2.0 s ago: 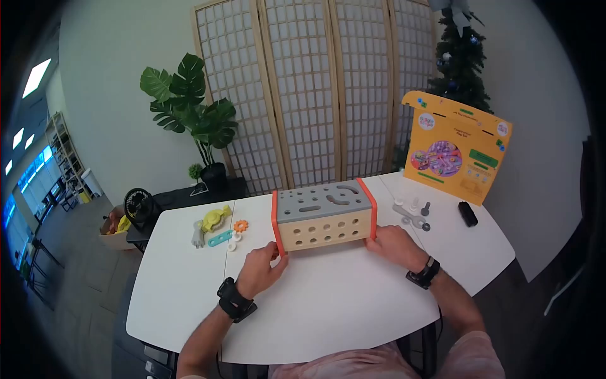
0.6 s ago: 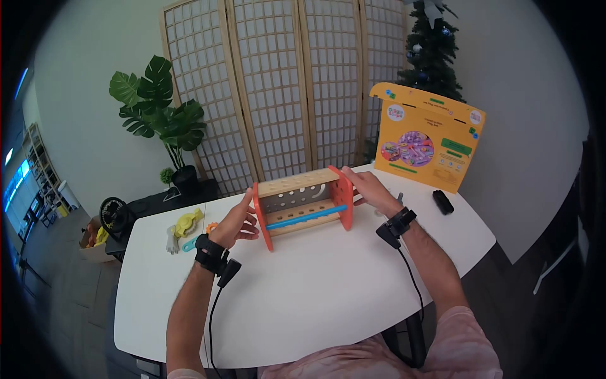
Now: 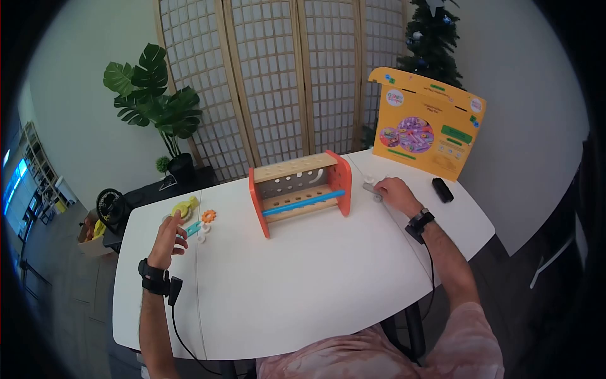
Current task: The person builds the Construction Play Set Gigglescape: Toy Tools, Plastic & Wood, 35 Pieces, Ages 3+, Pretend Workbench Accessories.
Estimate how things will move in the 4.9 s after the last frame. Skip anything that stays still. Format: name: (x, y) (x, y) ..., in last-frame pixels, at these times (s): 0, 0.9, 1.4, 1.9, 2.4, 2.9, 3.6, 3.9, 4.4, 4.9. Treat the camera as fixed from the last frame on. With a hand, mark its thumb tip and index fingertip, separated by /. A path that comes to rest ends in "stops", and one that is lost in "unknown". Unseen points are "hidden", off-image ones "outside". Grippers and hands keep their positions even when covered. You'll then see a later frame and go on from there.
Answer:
gray toy wrench: (373, 190) (381, 201) (378, 200) (299, 236) (275, 256) (282, 264) (291, 271) (296, 265) (292, 250) (289, 243)
white plastic nut: (202, 238) (202, 239) (199, 243) (247, 249) (270, 258) (276, 254) (284, 249) (289, 245) (286, 231) (283, 226)
white plastic bolt: (205, 228) (205, 228) (205, 228) (205, 228) (205, 228) (205, 228) (205, 228) (203, 227) (228, 217) (250, 205)
left hand: (177, 208)/(184, 222) (199, 240)/(193, 237) (207, 242)/(203, 241) (236, 242)/(243, 243) (256, 251)/(265, 250) (260, 245)/(267, 239) (206, 224)/(198, 219) (204, 229)/(198, 223) (232, 220)/(228, 214) (254, 207)/(253, 197)
right hand: (381, 188)/(377, 187) (392, 203)/(387, 192) (388, 199)/(390, 184) (337, 230)/(328, 218) (318, 251)/(301, 238) (306, 272)/(295, 257) (311, 280)/(298, 276) (312, 273)/(301, 272) (301, 258)/(295, 258) (297, 251)/(292, 248)

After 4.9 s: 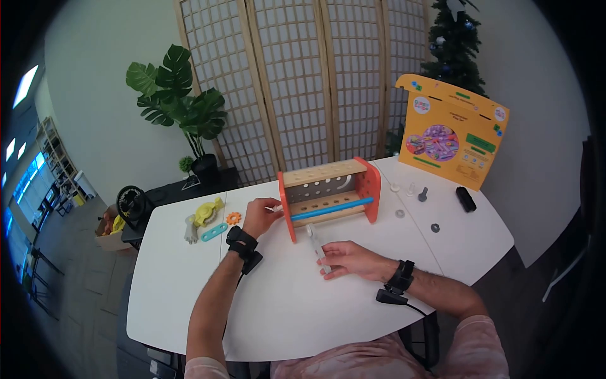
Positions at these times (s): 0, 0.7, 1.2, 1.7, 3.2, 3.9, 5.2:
gray toy wrench: (318, 249) (318, 245) (307, 228) (302, 221) (300, 221) stops
right hand: (323, 257)/(318, 253) (321, 253)/(317, 252) (308, 230)/(309, 223) (303, 227)/(299, 219) (303, 221)/(298, 219) stops

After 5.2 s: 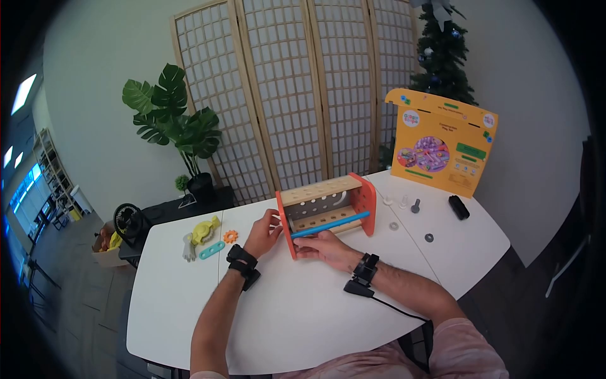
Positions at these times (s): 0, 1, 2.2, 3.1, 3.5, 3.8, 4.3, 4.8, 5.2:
gray toy wrench: (294, 234) (297, 241) (296, 253) (286, 248) (285, 247) (281, 236) (295, 239) (306, 242) (313, 246)
dark gray plastic nut: (429, 238) (429, 238) (429, 238) (423, 233) (417, 237) (366, 236) (336, 239) (338, 244) (336, 248)
left hand: (281, 226)/(279, 213) (276, 210)/(273, 191) (295, 245)/(283, 246) (292, 241)/(290, 252) (294, 241)/(288, 252) (290, 230)/(289, 243) (287, 245)/(294, 224) (294, 245)/(301, 224) (299, 248)/(308, 225)
right hand: (298, 238)/(293, 236) (301, 248)/(297, 246) (311, 266)/(305, 264) (429, 235)/(426, 235) (417, 237)/(416, 233) (365, 239)/(366, 231) (340, 231)/(329, 235) (342, 233)/(330, 237) (341, 236)/(329, 240)

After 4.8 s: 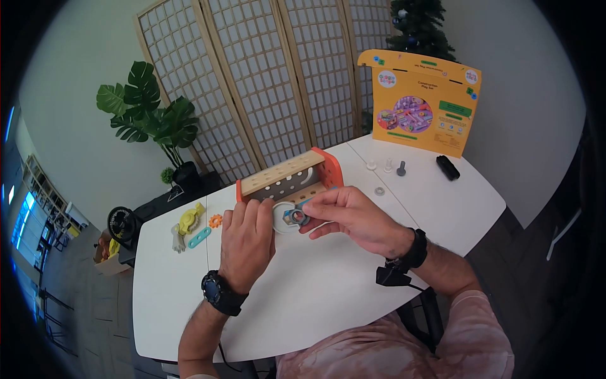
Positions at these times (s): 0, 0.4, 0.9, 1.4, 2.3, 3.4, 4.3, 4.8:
gray toy wrench: (277, 218) (285, 221) (287, 224) (288, 225) (296, 223) (287, 228) (271, 230) (276, 225)
dark gray plastic nut: (298, 217) (298, 222) (297, 223) (296, 221) (297, 218) (280, 203) (266, 206) (271, 203)
dark gray plastic bolt: (401, 169) (401, 169) (401, 169) (401, 169) (401, 169) (401, 169) (397, 159) (341, 147)
left hand: (266, 222)/(269, 200) (271, 225)/(276, 199) (287, 234)/(280, 187) (299, 240)/(284, 199) (288, 235)/(292, 195) (284, 218)/(299, 211) (268, 213)/(280, 214) (272, 212)/(285, 214)
right hand: (310, 204)/(300, 210) (311, 208)/(300, 214) (317, 211)/(303, 213) (319, 209)/(304, 213) (323, 207)/(308, 213) (404, 143)/(405, 139) (397, 160)/(396, 158) (350, 147)/(352, 138)

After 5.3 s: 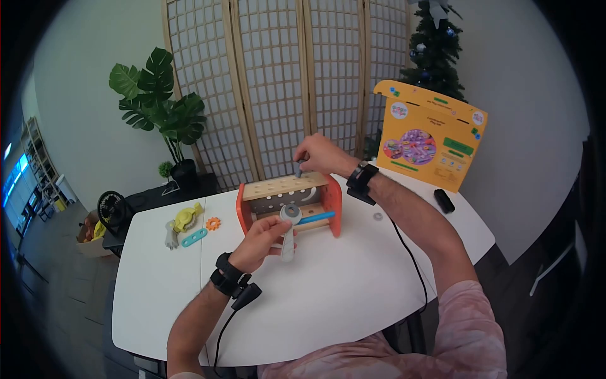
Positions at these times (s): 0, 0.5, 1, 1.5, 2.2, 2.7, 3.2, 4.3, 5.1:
gray toy wrench: (289, 232) (297, 227) (301, 217) (302, 210) (304, 210) (302, 212) (304, 211) stops
dark gray plastic nut: (292, 211) (296, 207) (299, 200) (299, 195) stops
left hand: (289, 221)/(294, 223) (294, 220)/(299, 219) (299, 209)/(304, 208) (299, 202)/(304, 204) (300, 202)/(303, 194) (300, 206)/(304, 192) (301, 204)/(302, 189) (301, 204)/(301, 192) (300, 199)/(304, 189)
right hand: (301, 163)/(296, 155) (297, 175)/(290, 173) (297, 172)/(291, 170) stops

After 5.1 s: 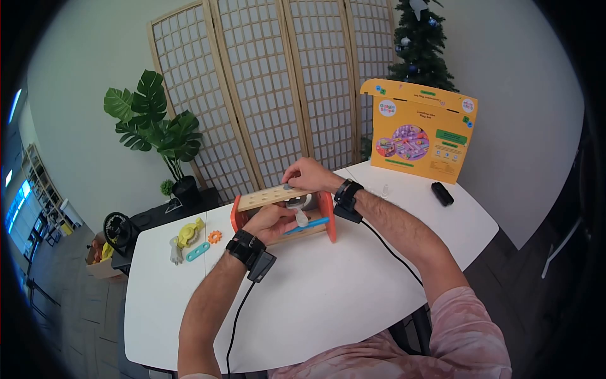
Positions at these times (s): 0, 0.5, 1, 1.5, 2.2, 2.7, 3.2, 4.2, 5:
right hand: (291, 181)/(285, 179) (289, 182)/(286, 179) (281, 180)/(293, 179) (287, 175)/(292, 178) (284, 180)/(297, 178) (285, 181)/(294, 178) stops

